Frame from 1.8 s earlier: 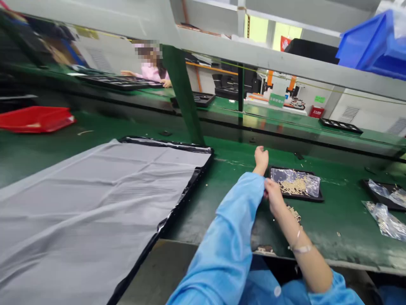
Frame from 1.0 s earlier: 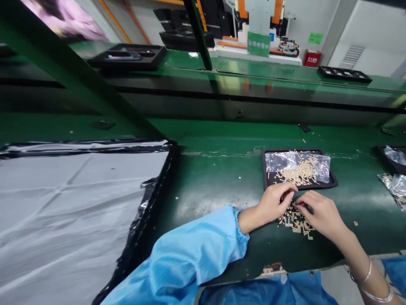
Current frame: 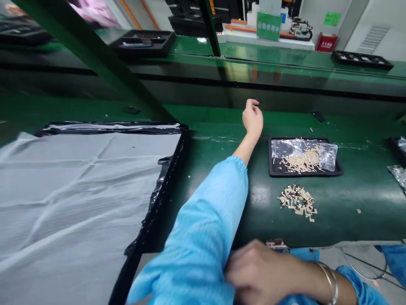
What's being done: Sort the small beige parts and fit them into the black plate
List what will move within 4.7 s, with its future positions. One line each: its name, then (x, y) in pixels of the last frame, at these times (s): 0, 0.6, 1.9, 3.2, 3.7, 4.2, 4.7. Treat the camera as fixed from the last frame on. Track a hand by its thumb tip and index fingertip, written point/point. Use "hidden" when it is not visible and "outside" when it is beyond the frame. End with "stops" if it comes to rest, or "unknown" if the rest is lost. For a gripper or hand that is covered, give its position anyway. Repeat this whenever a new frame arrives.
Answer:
small beige and black part: hidden hidden (309, 174) (298, 167) (299, 165) (296, 166) (296, 166)
left hand: (257, 109)/(263, 103) (295, 173)/(302, 176) (302, 194)/(302, 198) (299, 166)/(296, 175) (298, 165)/(301, 170) (294, 167)/(296, 173) (295, 167)/(297, 173)
right hand: (225, 295)/(236, 296) (306, 202)/(301, 206) (306, 173)/(311, 176) (298, 169)/(300, 167) (300, 166)/(301, 168) (298, 167)/(297, 168) (298, 169)/(297, 169)

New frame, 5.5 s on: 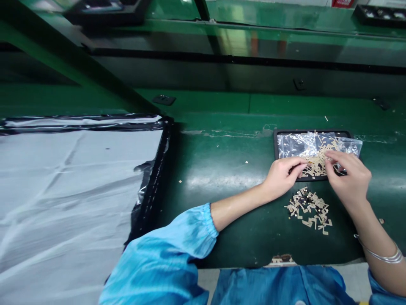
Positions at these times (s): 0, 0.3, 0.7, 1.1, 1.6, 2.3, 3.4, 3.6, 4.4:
black plastic plate: (164, 100) (164, 100) (164, 100) (164, 100) (164, 100) (164, 100) (201, 100) (211, 104) (330, 156)
small beige and black part: (307, 164) (309, 168) (310, 169) (307, 166) (309, 173) (315, 176) (316, 174) (316, 177) (325, 167)
left hand: (307, 165)/(310, 169) (306, 168)/(312, 169) (305, 170)/(311, 172) (307, 167)/(308, 174) (312, 169)/(300, 180) (292, 138)/(289, 136) (210, 100)/(196, 92) unknown
right hand: (328, 163)/(323, 156) (314, 172)/(310, 171) (311, 174)/(309, 172) (327, 164)/(324, 162) (315, 173)/(315, 175) (315, 177)/(317, 179) (319, 174)/(318, 177) (318, 177)/(318, 180) (325, 170)/(327, 172)

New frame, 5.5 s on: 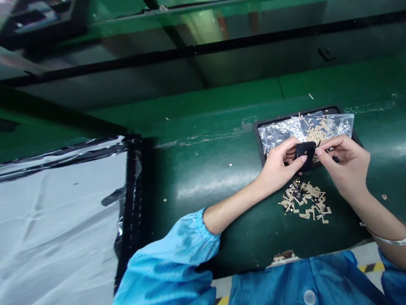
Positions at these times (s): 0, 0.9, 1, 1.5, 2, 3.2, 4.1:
black plastic plate: (305, 156) (302, 158) (303, 157) (305, 156) (305, 157) (301, 153) (295, 157)
left hand: (312, 158)/(303, 156) (311, 159)/(303, 156) (311, 159)/(304, 156) (312, 159)/(305, 156) (317, 158)/(305, 150) (312, 161)/(311, 137) (303, 156)/(312, 141)

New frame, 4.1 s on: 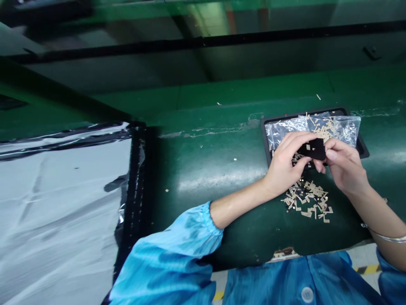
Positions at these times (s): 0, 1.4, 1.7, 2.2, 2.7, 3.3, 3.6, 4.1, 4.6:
black plastic plate: (313, 150) (252, 87) stops
small beige and black part: hidden hidden hidden hidden hidden (305, 198) (304, 184) (311, 155) (314, 148)
left hand: (309, 154)/(320, 140) (226, 64)/(226, 79) (277, 104)/(278, 110) (317, 154)/(314, 157) (318, 159)/(304, 163) (316, 159)/(304, 164) (317, 159)/(304, 165) (316, 154)/(306, 162) (312, 152)/(311, 156)
right hand: (326, 152)/(323, 158) (307, 161)/(309, 169) (310, 188)/(314, 188) (307, 185)/(310, 192) (303, 189)/(306, 190) (302, 198)/(309, 199) (304, 183)/(306, 185) (310, 156)/(313, 159) (316, 150)/(317, 152)

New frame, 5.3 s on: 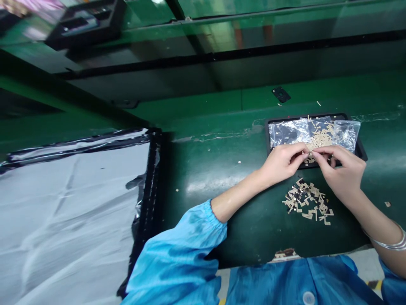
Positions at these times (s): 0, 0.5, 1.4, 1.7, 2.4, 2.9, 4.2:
small beige and black part: (311, 152) (309, 154) (307, 149) (310, 154) (309, 155) (309, 154) (307, 159)
right hand: (315, 152)/(313, 153) (313, 156)/(308, 159) (322, 151)/(317, 150) (311, 156)/(309, 158) (313, 159)/(307, 159) (313, 156)/(311, 157) (311, 160)/(309, 162)

